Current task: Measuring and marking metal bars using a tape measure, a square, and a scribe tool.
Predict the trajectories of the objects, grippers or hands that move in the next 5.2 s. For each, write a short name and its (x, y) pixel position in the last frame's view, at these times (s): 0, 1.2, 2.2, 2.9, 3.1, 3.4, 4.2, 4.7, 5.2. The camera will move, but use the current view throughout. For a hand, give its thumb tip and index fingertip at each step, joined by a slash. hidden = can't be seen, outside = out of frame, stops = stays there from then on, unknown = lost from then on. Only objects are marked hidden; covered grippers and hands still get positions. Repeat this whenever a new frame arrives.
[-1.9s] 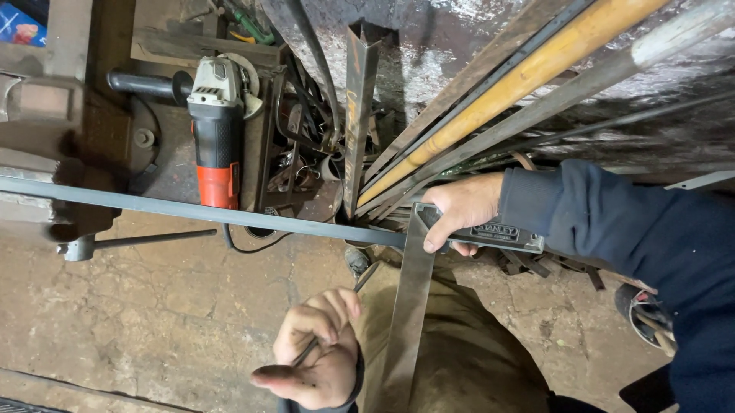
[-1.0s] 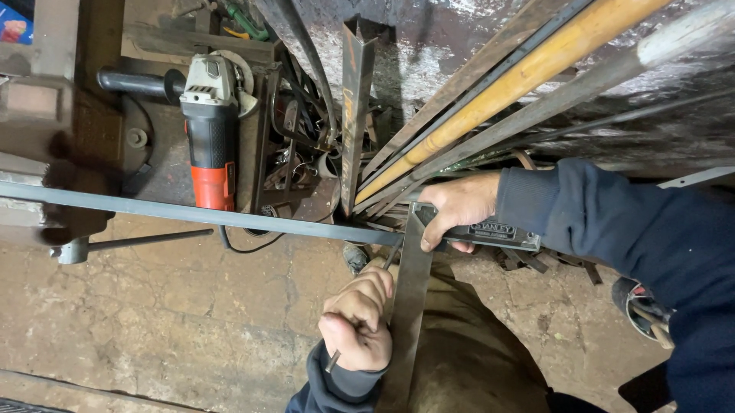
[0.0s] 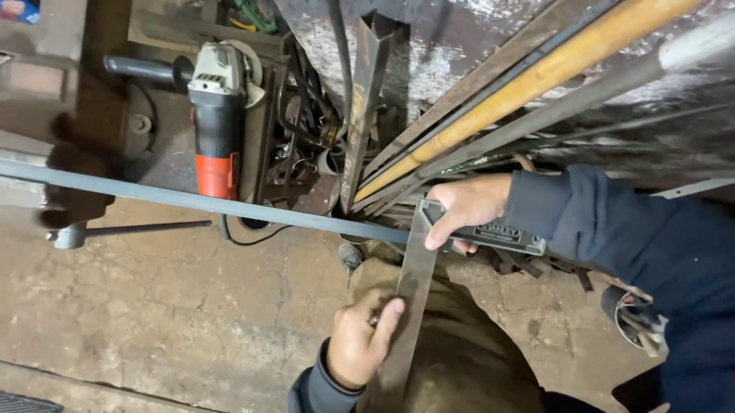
metal try square: (416, 270) (390, 263) (391, 263) (389, 265) (389, 265) (389, 266) (393, 267) (392, 262) (399, 263)
thin metal scribe: (374, 318) (348, 311) (291, 312) (278, 296) (203, 311) (255, 313) (323, 295) (336, 285) (363, 309)
left hand: (396, 299)/(395, 298) (375, 293)/(375, 300) (232, 348)/(298, 324) (179, 360)/(260, 326) (88, 406)/(174, 353) (146, 384)/(230, 345) (253, 337)/(328, 303) (304, 276)/(340, 297) (390, 293)/(384, 314)
right hand: (430, 245)/(432, 238) (394, 237)/(402, 233) (398, 240)/(407, 236) (396, 241)/(405, 237) (396, 241)/(405, 235) (395, 241)/(405, 232) (397, 242)/(407, 236) (400, 235)/(408, 229) (405, 242)/(409, 237)

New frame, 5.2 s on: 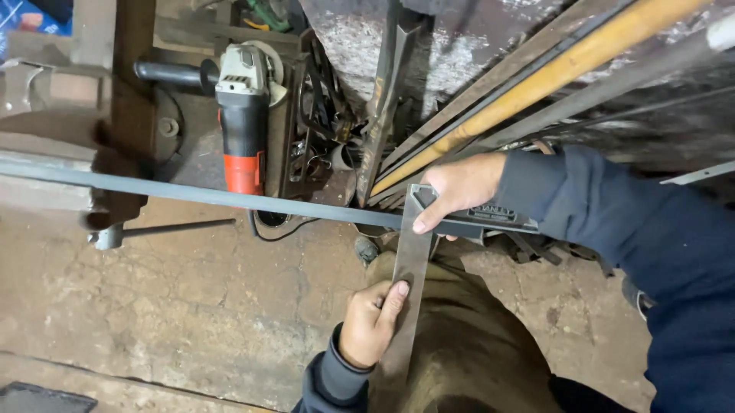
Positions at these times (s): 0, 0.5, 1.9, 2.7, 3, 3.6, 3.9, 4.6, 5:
metal try square: (412, 255) (411, 259) (367, 251) (365, 252) (365, 252) (370, 250) (367, 249) (335, 239) (333, 237)
thin metal scribe: (378, 302) (373, 303) (333, 299) (289, 283) (294, 282) (300, 282) (313, 281) (293, 277) (291, 277)
left hand: (404, 286)/(398, 306) (401, 285)/(399, 305) (355, 282)/(352, 309) (223, 313)/(293, 303) (231, 307)/(297, 301) (278, 276)/(309, 296) (328, 264)/(333, 271) (321, 262)/(328, 265) (320, 261)/(328, 263)
right hand: (418, 234)/(421, 228) (417, 231)/(419, 210) (365, 230)/(348, 206) (367, 229)/(380, 219) (366, 229)/(373, 219) (371, 227)/(382, 214) (371, 228)/(376, 217) (332, 215)/(338, 206) (328, 215)/(336, 206)

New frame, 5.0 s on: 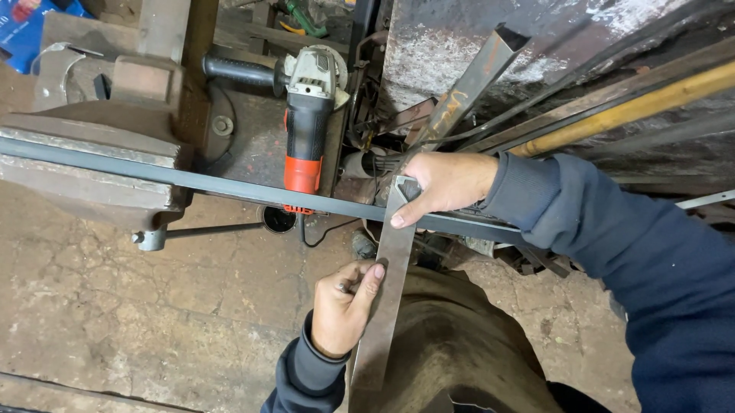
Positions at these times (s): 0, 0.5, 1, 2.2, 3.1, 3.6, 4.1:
metal try square: (395, 247) (393, 247) (394, 248) (396, 250) (355, 244) stops
thin metal scribe: (348, 286) (346, 285) (345, 284) (344, 276) (312, 294) stops
left hand: (380, 270)/(384, 272) (378, 270)/(382, 271) (372, 269)/(377, 274) (313, 276)/(348, 297) (342, 276)/(349, 282) (337, 278)/(342, 288) (336, 278)/(341, 289)
right hand: (396, 224)/(399, 216) (396, 225)/(398, 216) (396, 225)/(396, 215) (400, 228)/(402, 218) (358, 224)/(369, 223) (352, 224)/(358, 220) (352, 223)/(358, 220)

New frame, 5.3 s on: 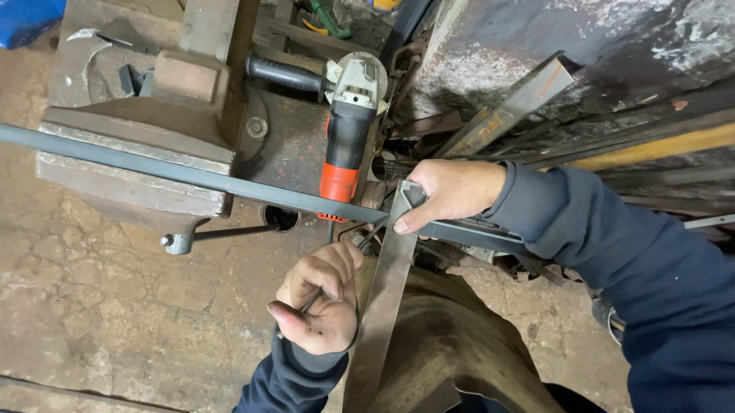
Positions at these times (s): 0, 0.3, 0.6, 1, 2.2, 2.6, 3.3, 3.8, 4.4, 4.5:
metal try square: (395, 252) (396, 251) (397, 252) (399, 256) (398, 342) (387, 253) (383, 182) (356, 175) stops
thin metal scribe: (331, 281) (338, 279) (341, 284) (341, 290) hidden (310, 330) (315, 271) (276, 293) (235, 276) (237, 274)
left hand: (266, 306)/(332, 294) (297, 281)/(340, 296) (310, 278)/(342, 299) (363, 283)/(362, 289) outside/(333, 383) (349, 337)/(358, 334) (350, 261)/(364, 260) (220, 267)/(278, 292) (93, 338)/(214, 311) (96, 334)/(216, 307)
right hand: (401, 232)/(407, 226) (402, 231)/(406, 226) (404, 230)/(407, 224) (407, 231)/(413, 223) outside/(420, 399) (356, 333)/(392, 307) (378, 283)/(377, 208) (366, 273)/(341, 217) stops

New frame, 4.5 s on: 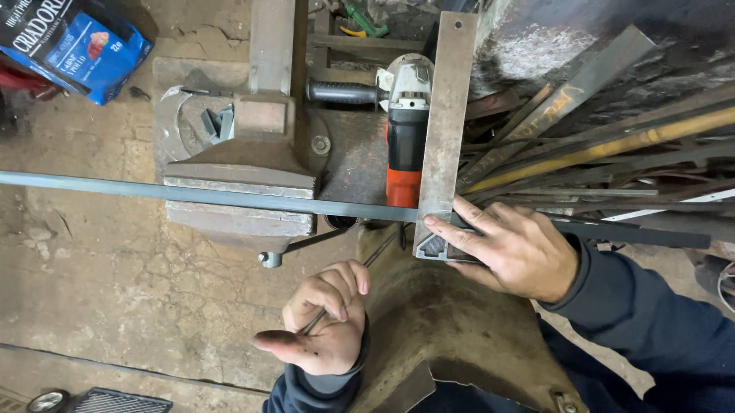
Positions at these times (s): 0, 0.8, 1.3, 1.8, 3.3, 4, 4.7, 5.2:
metal try square: (440, 176) (438, 170) (438, 171) (437, 168) (385, 175) (383, 173) (384, 171) (362, 169)
thin metal scribe: (348, 283) (354, 275) (358, 271) (363, 272) (294, 306) (293, 285) (309, 281) (286, 306)
left hand: (248, 345)/(335, 314) (265, 332)/(350, 298) (270, 326)/(354, 294) (308, 291)/(364, 297) (262, 306)/(303, 329) (222, 327)/(296, 313) (273, 287)/(318, 305) (266, 296)/(298, 315)
right hand: (460, 270)/(429, 220) (457, 268)/(425, 221) (458, 268)/(425, 220) (457, 265)/(425, 217) (398, 267)/(370, 221) (398, 265)/(368, 220) (400, 261)/(368, 215) (375, 263)/(346, 216)

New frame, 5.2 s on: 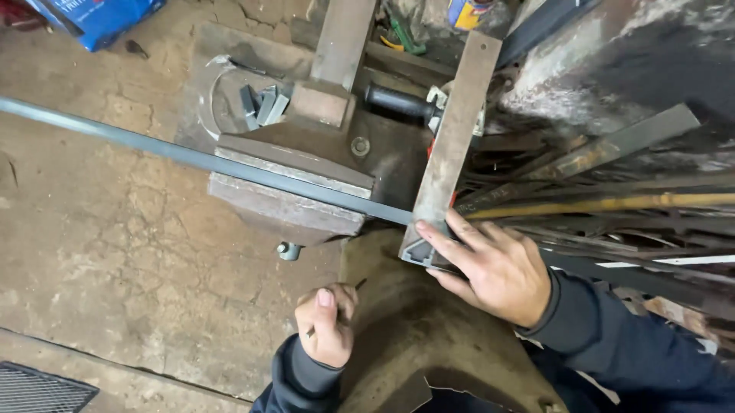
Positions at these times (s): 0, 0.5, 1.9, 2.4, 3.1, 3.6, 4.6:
metal try square: (441, 184) (403, 180) (407, 179) (400, 210) (126, 253) (180, 139) (82, 91)
thin metal scribe: (336, 307) (301, 310) (329, 292) (229, 302) (138, 311) (147, 176) hidden
left hand: (322, 294)/(343, 318) (276, 305)/(307, 330) (318, 270)/(337, 296) (373, 321)/(349, 283) (106, 274)/(114, 278) (150, 138)/(155, 148) (44, 148)/(45, 108)
right hand: (433, 276)/(419, 226) (395, 270)/(382, 220) (400, 263)/(382, 214) (388, 301)/(369, 279) (179, 365)/(168, 348) (188, 348)/(186, 331) (356, 256)/(339, 245)

